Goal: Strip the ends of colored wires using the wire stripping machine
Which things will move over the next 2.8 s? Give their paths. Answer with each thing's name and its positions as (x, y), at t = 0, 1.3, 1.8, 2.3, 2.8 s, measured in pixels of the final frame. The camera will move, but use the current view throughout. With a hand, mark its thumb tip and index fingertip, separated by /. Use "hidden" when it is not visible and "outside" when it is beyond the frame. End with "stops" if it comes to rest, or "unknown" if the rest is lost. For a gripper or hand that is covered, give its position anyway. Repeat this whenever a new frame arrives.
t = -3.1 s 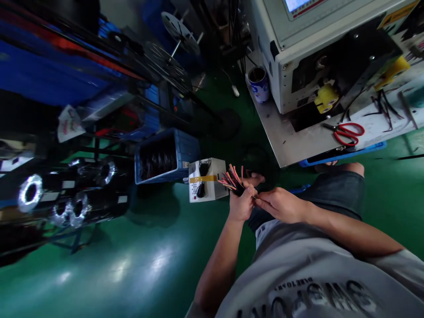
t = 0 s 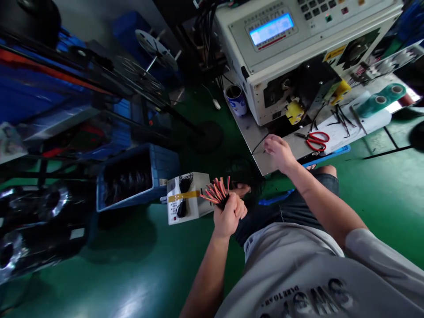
bundle of black wires with colored ends: (221, 198) (220, 197) (209, 200) (213, 200) (217, 197)
single black wire: (259, 144) hidden (244, 192) hidden hidden
left hand: (236, 195)/(235, 207) (234, 199)/(238, 197) (225, 192)/(225, 206) (232, 194)/(227, 210) (236, 191)/(231, 208)
right hand: (266, 140)/(266, 140) (237, 208)/(240, 213) (247, 191)/(248, 193) (268, 128)/(268, 127) (281, 116)/(274, 124)

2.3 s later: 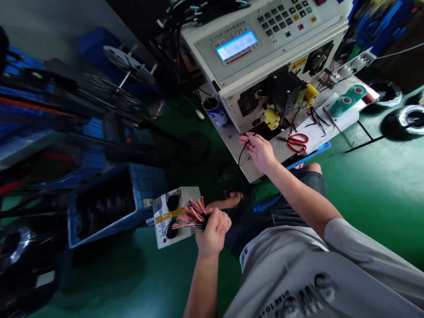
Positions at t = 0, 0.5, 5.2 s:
bundle of black wires with colored ends: (197, 217) (201, 213) (177, 234)
left hand: (218, 207)/(215, 225) (221, 204)/(219, 222) (197, 228)/(204, 227)
right hand: (249, 136)/(248, 135) (259, 123)/(254, 131) (213, 201)/(223, 219)

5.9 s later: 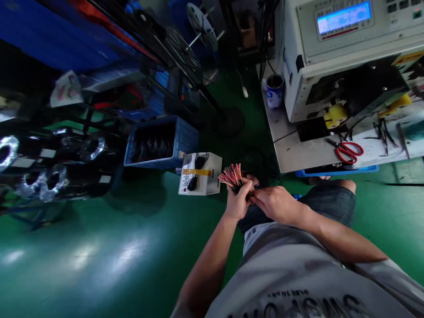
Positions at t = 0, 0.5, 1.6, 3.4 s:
single black wire: (285, 136) (295, 139) (271, 152) hidden
left hand: (252, 180)/(247, 187) (249, 182)/(242, 197) (254, 184)/(249, 190) unknown
right hand: (251, 200)/(255, 201) (294, 138)/(292, 139) (268, 168)/(265, 180) unknown

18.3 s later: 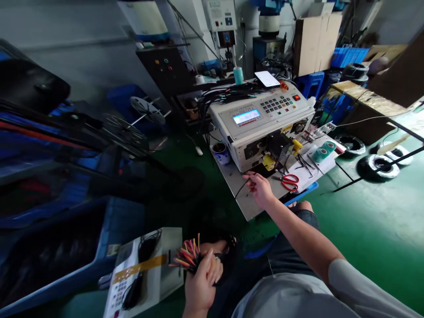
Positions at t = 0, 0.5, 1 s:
left hand: (214, 249)/(208, 271) (215, 245)/(211, 257) (215, 252)/(211, 258)
right hand: (250, 176)/(250, 174) (252, 173)/(249, 179) (223, 275)/(233, 281)

